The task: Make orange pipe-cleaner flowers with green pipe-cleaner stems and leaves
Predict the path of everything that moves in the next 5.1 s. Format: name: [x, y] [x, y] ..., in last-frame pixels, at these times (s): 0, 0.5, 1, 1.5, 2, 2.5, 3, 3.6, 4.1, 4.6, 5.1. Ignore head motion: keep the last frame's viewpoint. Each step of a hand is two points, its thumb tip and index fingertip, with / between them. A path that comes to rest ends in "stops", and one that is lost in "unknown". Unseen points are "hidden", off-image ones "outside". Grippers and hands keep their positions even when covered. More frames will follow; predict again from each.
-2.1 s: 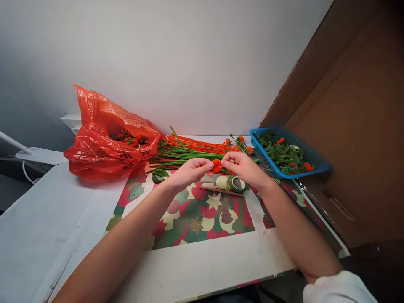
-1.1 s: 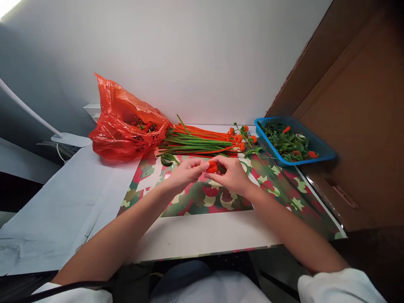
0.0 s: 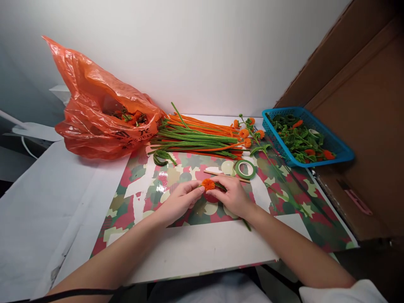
orange pipe-cleaner flower with green stem: [209, 184] [208, 185] [208, 184] [207, 189] [205, 191] [206, 191] [208, 192] stops
left hand: [208, 187]/[204, 196] [207, 186]/[202, 196] [204, 183]/[201, 188] [206, 185]/[212, 191] [200, 181]/[210, 181] [203, 183]/[210, 180] [205, 187]/[207, 189] [207, 193]/[208, 196] [211, 197]/[208, 199] [207, 193]/[207, 197] [208, 194]/[206, 198]
right hand: [207, 189]/[205, 186] [208, 189]/[204, 187] [214, 182]/[213, 184] [212, 197]/[212, 202] [213, 194]/[214, 196] [213, 195]/[216, 198] [213, 189]/[210, 181] [212, 190]/[207, 192] stops

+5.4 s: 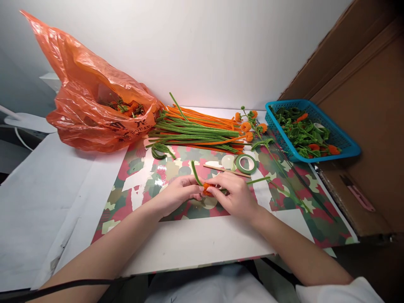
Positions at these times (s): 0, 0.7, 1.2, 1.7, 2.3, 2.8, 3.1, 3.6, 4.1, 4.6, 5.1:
orange pipe-cleaner flower with green stem: [206, 189] [206, 188] [206, 187] [202, 179] [205, 179] [202, 181] [202, 182] [201, 183] [210, 185] [207, 191] [209, 187]
left hand: [206, 189]/[207, 189] [206, 192]/[206, 188] [206, 178]/[202, 184] [200, 172]/[196, 178] [201, 179]/[197, 188] [210, 183]/[208, 176] [208, 185]/[208, 178] [204, 186]/[208, 181] [205, 190]/[215, 180] [210, 184]/[212, 189] [211, 185]/[215, 187]
right hand: [210, 186]/[204, 186] [209, 187]/[203, 187] [207, 191]/[205, 181] [208, 184]/[211, 177] [212, 180]/[214, 180] [207, 181]/[215, 182] [209, 181]/[216, 183] [206, 189]/[209, 190] [217, 179]/[219, 178] [211, 191]/[211, 190] [209, 189]/[213, 190]

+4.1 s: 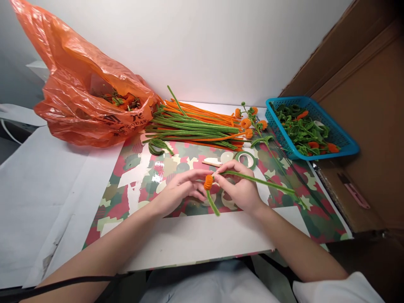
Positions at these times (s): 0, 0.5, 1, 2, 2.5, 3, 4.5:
orange pipe-cleaner flower with green stem: [208, 182] [206, 188] [207, 184] [207, 196] [207, 193] [206, 184] [203, 188]
left hand: [204, 187]/[214, 177] [209, 181]/[211, 186] [210, 182]/[214, 184] [212, 185]/[209, 197] [213, 182]/[208, 198] [209, 176]/[205, 189] [201, 177]/[202, 193]
right hand: [216, 176]/[218, 175] [209, 188]/[210, 187] [207, 186]/[212, 187] [207, 192]/[214, 194] [210, 191]/[214, 200] [204, 193]/[208, 192] [198, 197]/[206, 201]

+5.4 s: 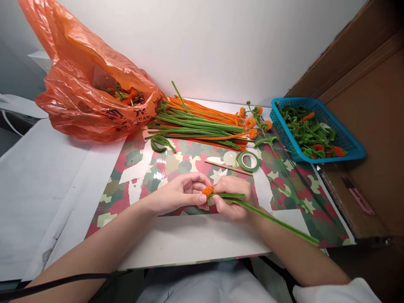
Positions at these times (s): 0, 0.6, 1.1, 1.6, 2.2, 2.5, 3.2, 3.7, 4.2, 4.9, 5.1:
orange pipe-cleaner flower with green stem: [208, 192] [204, 191] [196, 193] [206, 184] [207, 182] [208, 183] [204, 184] [201, 180] [204, 182] [206, 183] [206, 184]
left hand: [208, 199]/[211, 191] [211, 199]/[207, 190] [191, 178]/[204, 187] [208, 181]/[209, 182] [206, 181]/[212, 178] [211, 186]/[210, 184] [204, 173]/[214, 184] [205, 180]/[211, 183] [206, 182]/[215, 185] [210, 187]/[218, 180] [209, 187]/[216, 186]
right hand: [214, 196]/[212, 202] [210, 195]/[210, 199] [204, 194]/[204, 201] [211, 185]/[211, 193] [213, 183]/[212, 189] [210, 187]/[209, 195] [209, 188]/[208, 190] [208, 189]/[206, 188] [211, 186]/[206, 193] [209, 181]/[211, 198] [209, 183]/[213, 201]

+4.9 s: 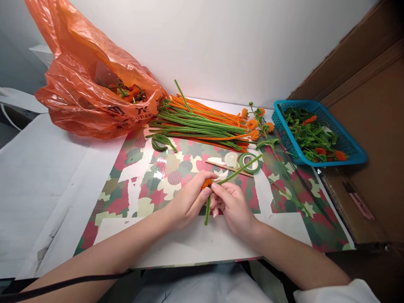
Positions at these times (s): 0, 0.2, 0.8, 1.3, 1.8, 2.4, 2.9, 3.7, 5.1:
orange pipe-cleaner flower with green stem: [208, 183] [207, 185] [209, 193] [210, 195] [210, 189] [212, 182] [214, 184] [214, 184] [209, 182]
left hand: [211, 188]/[220, 181] [211, 188]/[218, 187] [208, 198]/[219, 195] [207, 193]/[223, 190] [209, 191]/[214, 183] [209, 188]/[214, 182] [207, 187]/[215, 184] [207, 187]/[214, 185] [209, 187]/[214, 178]
right hand: [211, 182]/[212, 200] [210, 184]/[214, 202] [212, 193]/[221, 202] [209, 185]/[218, 195] [214, 191]/[215, 201] [216, 185]/[215, 201] [216, 188]/[214, 199] [215, 188]/[219, 199] [214, 187]/[212, 179]

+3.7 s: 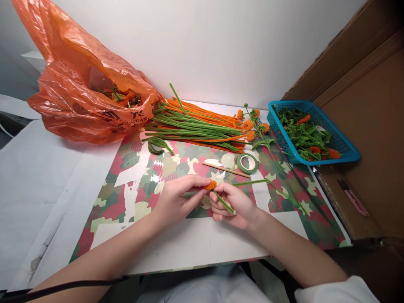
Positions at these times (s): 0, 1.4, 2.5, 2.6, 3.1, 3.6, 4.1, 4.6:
orange pipe-cleaner flower with green stem: [211, 186] [206, 184] [207, 190] [208, 194] [206, 192] [206, 185] [204, 195] [205, 191]
left hand: [204, 189]/[211, 187] [205, 190]/[210, 180] [203, 192]/[206, 193] [203, 196]/[207, 194] [204, 195]/[205, 193] [204, 185]/[201, 189] [201, 184]/[201, 192] [210, 195]/[210, 186]
right hand: [212, 190]/[216, 200] [210, 189]/[209, 181] [214, 189]/[208, 184] [213, 189]/[203, 188] [211, 193]/[201, 191] [210, 187]/[201, 194] [203, 189]/[200, 195] [211, 185]/[206, 195]

